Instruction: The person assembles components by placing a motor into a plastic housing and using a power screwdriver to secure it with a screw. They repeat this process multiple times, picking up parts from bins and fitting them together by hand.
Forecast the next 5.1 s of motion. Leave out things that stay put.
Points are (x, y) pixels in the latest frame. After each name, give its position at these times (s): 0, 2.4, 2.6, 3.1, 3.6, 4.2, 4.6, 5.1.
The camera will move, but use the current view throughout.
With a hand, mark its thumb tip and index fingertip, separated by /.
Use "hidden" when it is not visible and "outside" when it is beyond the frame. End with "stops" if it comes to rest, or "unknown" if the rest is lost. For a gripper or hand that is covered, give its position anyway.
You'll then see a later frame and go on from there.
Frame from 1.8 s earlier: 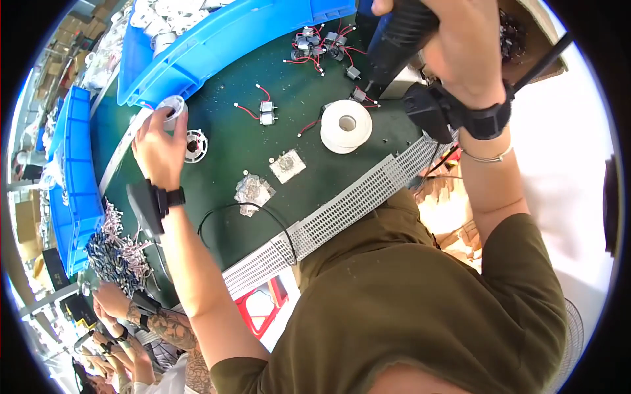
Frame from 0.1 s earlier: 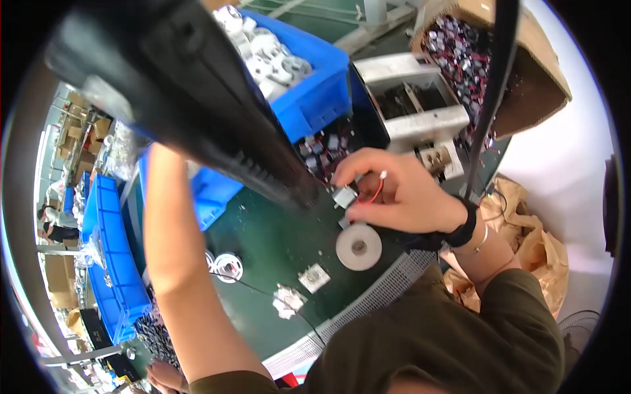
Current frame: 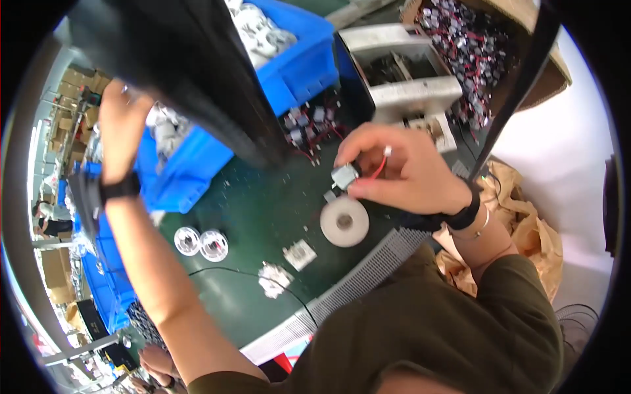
black power screwdriver: (182, 69) (442, 108) (443, 114) (447, 115) (443, 129) (380, 139) (374, 148) (361, 154)
white round plastic housing: hidden (341, 220) (339, 221) (342, 222) (346, 224) (340, 230) (341, 228) (341, 237)
small motor with red wire: (345, 176) (337, 218) (336, 219) (339, 219) (343, 219) (343, 221) (344, 220) (343, 226)
left hand: (167, 103)/(151, 72) (335, 233)/(335, 217) (336, 233)/(334, 218) unknown
right hand: (353, 193)/(339, 163) (466, 72)/(460, 40) (465, 94)/(467, 54) (480, 86)/(474, 48) (490, 126)/(458, 48) (341, 184)/(325, 102) (341, 198)/(328, 124) (298, 240)/(288, 166)

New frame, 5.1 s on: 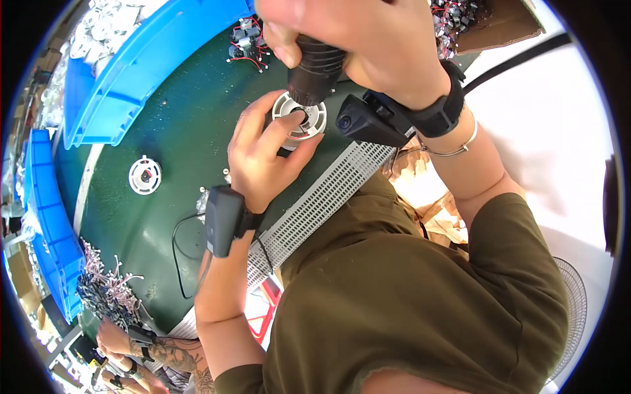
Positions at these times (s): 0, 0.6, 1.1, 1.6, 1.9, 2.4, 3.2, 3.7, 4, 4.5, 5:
black power screwdriver: (320, 54) (345, 16) (332, 13) hidden hidden hidden hidden hidden outside (439, 19) (418, 24)
white round plastic housing: (299, 116) (193, 167) (132, 208) (132, 208) hidden hidden hidden hidden hidden hidden hidden
white round plastic housing: hidden hidden hidden hidden hidden outside (309, 111) (294, 103) (317, 99) (305, 103) (309, 108)
small motor with red wire: (314, 80) (314, 80) (278, 51) (259, 46) (258, 43) (291, 43) (305, 89) (295, 108) (302, 113) (291, 117) (292, 119)
left hand: (310, 137)/(299, 115) (200, 75)/(201, 54) (264, 65)/(268, 59) (247, 74)/(252, 63) (72, 45)/(79, 40) outside (325, 137)/(282, 90) (307, 152)/(257, 114) (310, 139)/(306, 108) (298, 143)/(291, 115) (294, 145)/(291, 116)
right hand: (247, 22)/outside outside unknown

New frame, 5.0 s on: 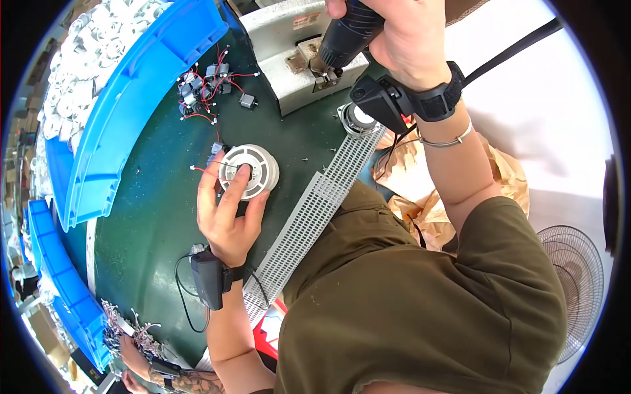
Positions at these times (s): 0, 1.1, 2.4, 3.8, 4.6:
black power screwdriver: (352, 28) (274, 100) (276, 111) (192, 61) (104, 88)
white round plastic housing: (246, 171) (248, 169) (246, 170) (116, 271) (116, 271)
small motor with red wire: (246, 171) (250, 167) (249, 166) hidden (116, 270)
small motor with red wire: (217, 151) (217, 151) (217, 151) (227, 153) (198, 129)
left hand: (259, 189)/(246, 167) (272, 181)/(251, 166) (273, 182)/(252, 166) (230, 173)/(223, 152) (189, 145)/(183, 130)
right hand: outside (152, 130)/(158, 105) (194, 44)/(151, 86) (158, 50)/outside (201, 142)/(188, 124)

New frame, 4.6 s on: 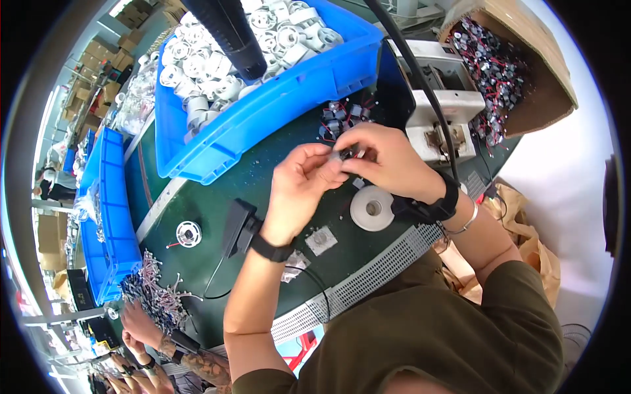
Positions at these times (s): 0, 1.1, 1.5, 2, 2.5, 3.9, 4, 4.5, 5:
black power screwdriver: (227, 30) (227, 30) (227, 30) (227, 30) hidden (483, 88) (486, 90) (463, 116) (471, 134)
white round plastic housing: hidden (289, 154) (379, 198) (369, 201) (371, 199) (387, 196) (384, 200) (357, 207) (359, 207)
small motor with red wire: (342, 155) (389, 141) (392, 179) (389, 209) (392, 200) hidden hidden (373, 204) (371, 206)
left hand: (334, 165)/(330, 150) (313, 186)/(282, 124) (388, 219)/(373, 185) (382, 219)/(370, 175) (377, 221)/(368, 170) (393, 221)/(391, 200) (384, 222)/(382, 201) (361, 225)/(364, 205) (363, 225)/(366, 205)
right hand: (346, 167)/(340, 149) (401, 147)/(393, 125) (408, 182)/(403, 152) (382, 207)/(375, 189) (389, 203)/(391, 182) unknown

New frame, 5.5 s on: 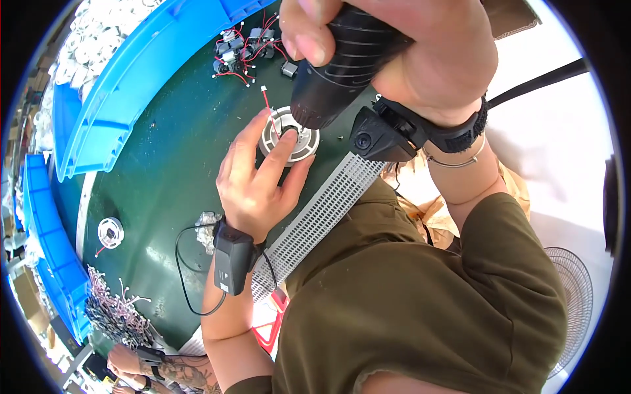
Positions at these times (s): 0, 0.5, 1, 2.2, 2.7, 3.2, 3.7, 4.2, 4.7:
black power screwdriver: (345, 64) (338, 71) (368, 21) outside stops
white round plastic housing: (290, 136) (291, 134) (293, 137) (120, 212) stops
white round plastic housing: hidden hidden hidden hidden (78, 86) (289, 136) stops
small motor with red wire: (290, 134) (293, 131) (295, 134) hidden (120, 212) stops
small motor with red wire: hidden hidden hidden hidden (349, 107) (329, 106) (301, 133) (315, 136) hidden
left hand: (300, 157)/(292, 133) (303, 155)/(295, 131) (305, 158)/(295, 136) (136, 35)/(129, 38) (104, 86)/(86, 69) (308, 162)/(276, 103) (292, 133)/(281, 116) (284, 153)/(273, 141) (224, 200)/(225, 182)
right hand: outside (312, 27)/outside (243, 72)/outside (351, 138)/(338, 118) (346, 124)/(335, 92) (333, 116)/(320, 84) (308, 151)/(293, 123) (321, 159)/(305, 122) (450, 124)/(444, 117)

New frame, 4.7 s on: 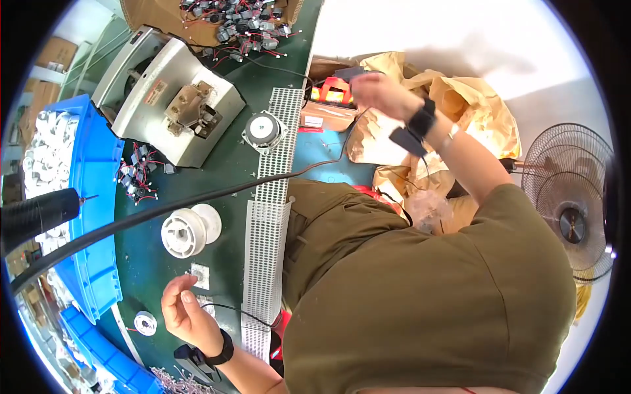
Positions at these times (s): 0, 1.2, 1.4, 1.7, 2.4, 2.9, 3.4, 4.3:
black power screwdriver: (35, 217) (35, 217) (35, 217) (35, 217) (35, 217) (35, 217) (35, 217) (112, 122)
small motor with red wire: (169, 168) (214, 254) (227, 215) (203, 185) (202, 213) (206, 209) (207, 211) (203, 222)
left hand: (183, 293)/(178, 281) (195, 273)/(175, 261) (208, 289)/(160, 278) (217, 238)/(159, 214) (210, 224)/(166, 216) (213, 224)/(169, 218) (219, 224)/(170, 219) (214, 236)/(191, 230)
right hand: (351, 89)/(345, 84) (190, 263)/(170, 250) (215, 251)/(187, 231) (186, 215)/(166, 200) (199, 230)/(177, 229) (202, 229)/(184, 224) (195, 220)/(181, 221) (50, 106)/(52, 61)

